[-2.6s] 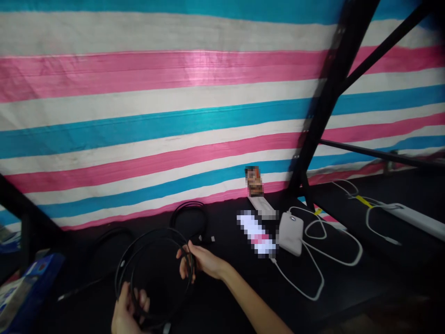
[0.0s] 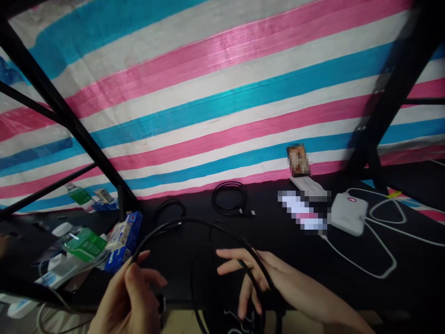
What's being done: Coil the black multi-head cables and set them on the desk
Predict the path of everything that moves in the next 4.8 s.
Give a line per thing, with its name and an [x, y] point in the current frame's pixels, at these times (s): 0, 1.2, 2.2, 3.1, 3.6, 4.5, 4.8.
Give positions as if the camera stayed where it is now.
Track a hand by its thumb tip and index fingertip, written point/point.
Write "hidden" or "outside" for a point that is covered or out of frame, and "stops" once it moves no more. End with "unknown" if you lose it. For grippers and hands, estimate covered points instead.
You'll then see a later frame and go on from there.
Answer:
black multi-head cable: [205, 260] [224, 205] [237, 223] [221, 197] [231, 199] stops
black multi-head cable: [167, 217] [167, 217] [167, 217] [167, 217] [167, 217] [175, 220] [193, 235]
left hand: [135, 263]/[147, 260] [209, 199]/[209, 199] [224, 219]/[226, 219] [213, 199]/[218, 206] [221, 202]/[219, 207] [186, 227]/[184, 226] [198, 245]/[198, 233]
right hand: [249, 243]/[220, 249] [234, 197]/[228, 188] [246, 214]/[247, 228] [233, 198]/[233, 197] [242, 196]/[243, 195] [246, 194]/[244, 191] [234, 209]/[229, 210]

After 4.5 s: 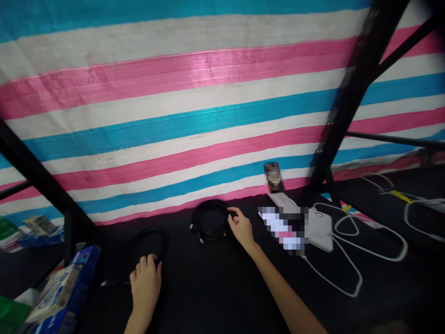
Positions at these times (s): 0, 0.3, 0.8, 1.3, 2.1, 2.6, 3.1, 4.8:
black multi-head cable: [146, 252] [169, 272] [163, 278] [171, 282] [180, 279] [176, 279] [173, 286] [239, 278]
left hand: [160, 263]/[158, 260] [176, 287]/[176, 270] [176, 294]/[179, 296] [146, 280]/[142, 275] unknown
right hand: [230, 216]/[227, 211] [217, 235]/[212, 236] [214, 250]/[209, 253] [194, 283]/[198, 270] [207, 283]/[206, 250] [200, 314]/[200, 253] [200, 307]/[196, 267] [344, 245]/[329, 246]

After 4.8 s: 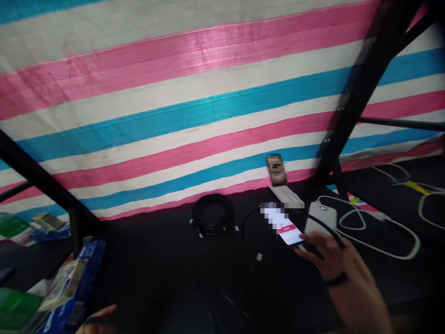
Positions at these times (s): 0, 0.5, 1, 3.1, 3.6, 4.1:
black multi-head cable: [233, 278] [212, 274] [203, 299] [230, 273] [238, 286] [224, 242]
right hand: [348, 246]/[331, 246] [300, 239]/[271, 217] [268, 281]/[241, 248] [266, 279]/[260, 275] [275, 284]/[268, 271] [232, 232]/[238, 215]

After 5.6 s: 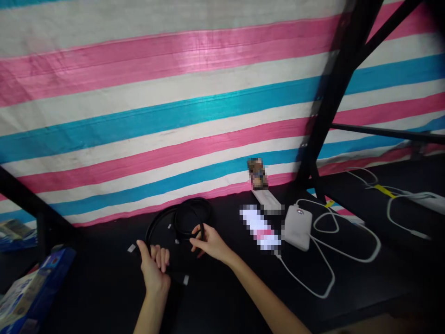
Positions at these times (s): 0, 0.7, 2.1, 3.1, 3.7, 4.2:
black multi-head cable: [193, 219] [193, 219] [193, 219] [183, 231] [133, 239] [126, 240]
black multi-head cable: [174, 238] [187, 214] [190, 217] [182, 231] [129, 239] [122, 241]
black multi-head cable: [194, 218] [194, 218] [194, 218] [187, 229] [150, 233] [142, 234]
left hand: [144, 239]/[155, 262] [179, 225]/[180, 241] [170, 233]/[168, 229] [204, 257]/[194, 240] [142, 260]/[139, 250] [122, 254]/[125, 251]
right hand: [189, 237]/[192, 234] [202, 218]/[202, 207] [218, 214]/[216, 219] [218, 216]/[216, 220] [213, 218]/[213, 222] [211, 219]/[211, 224]

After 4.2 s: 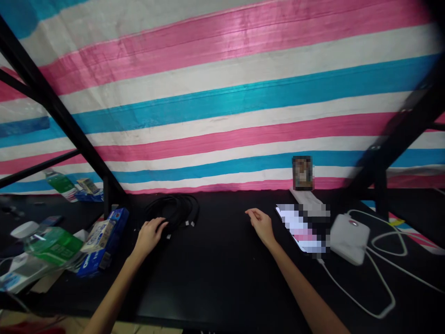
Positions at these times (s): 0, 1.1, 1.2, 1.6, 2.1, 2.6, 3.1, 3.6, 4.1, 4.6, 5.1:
black multi-head cable: [166, 212] [164, 214] [160, 211] [141, 192] [210, 254] [225, 251] [224, 246] [212, 237] [193, 271] [217, 255] [228, 270]
left hand: [166, 223]/[168, 221] [173, 220]/[172, 218] [166, 214]/[165, 211] [136, 197]/[137, 193] [239, 285]/[237, 258] [207, 239]/[203, 229] [201, 237]/[199, 242] [153, 239]/[149, 242] unknown
right hand: [248, 210]/[246, 214] [245, 214]/[243, 218] [246, 214]/[244, 218] [243, 215]/[241, 219] [230, 227]/[225, 222] [238, 222]/[231, 219] [252, 242]/[243, 246] [284, 234]/[272, 232] outside/[438, 264] [244, 270]/[233, 249] [241, 287]/[232, 283]

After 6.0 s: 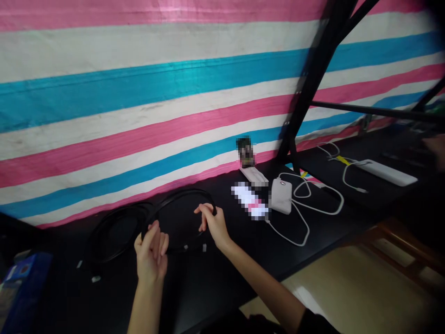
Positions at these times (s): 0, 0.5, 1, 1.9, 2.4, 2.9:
black multi-head cable: [181, 219] [183, 203] [186, 202] stops
left hand: [160, 220]/[151, 243] [174, 208]/[172, 220] [180, 209]/[179, 218] [171, 213]/[165, 209] [173, 216]/[174, 214] [150, 223]/[141, 218]
right hand: [198, 204]/[194, 212] [197, 197]/[192, 200] [202, 195]/[198, 195] [196, 203]/[200, 198] [196, 206]/[199, 200] [208, 202]/[208, 190]

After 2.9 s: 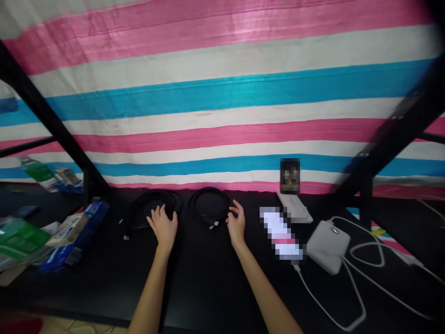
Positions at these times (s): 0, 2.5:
black multi-head cable: [147, 212] [147, 201]
left hand: [174, 212]/[169, 205] [164, 210]/[162, 204]
right hand: [229, 214]/[233, 201] [227, 213]/[220, 212]

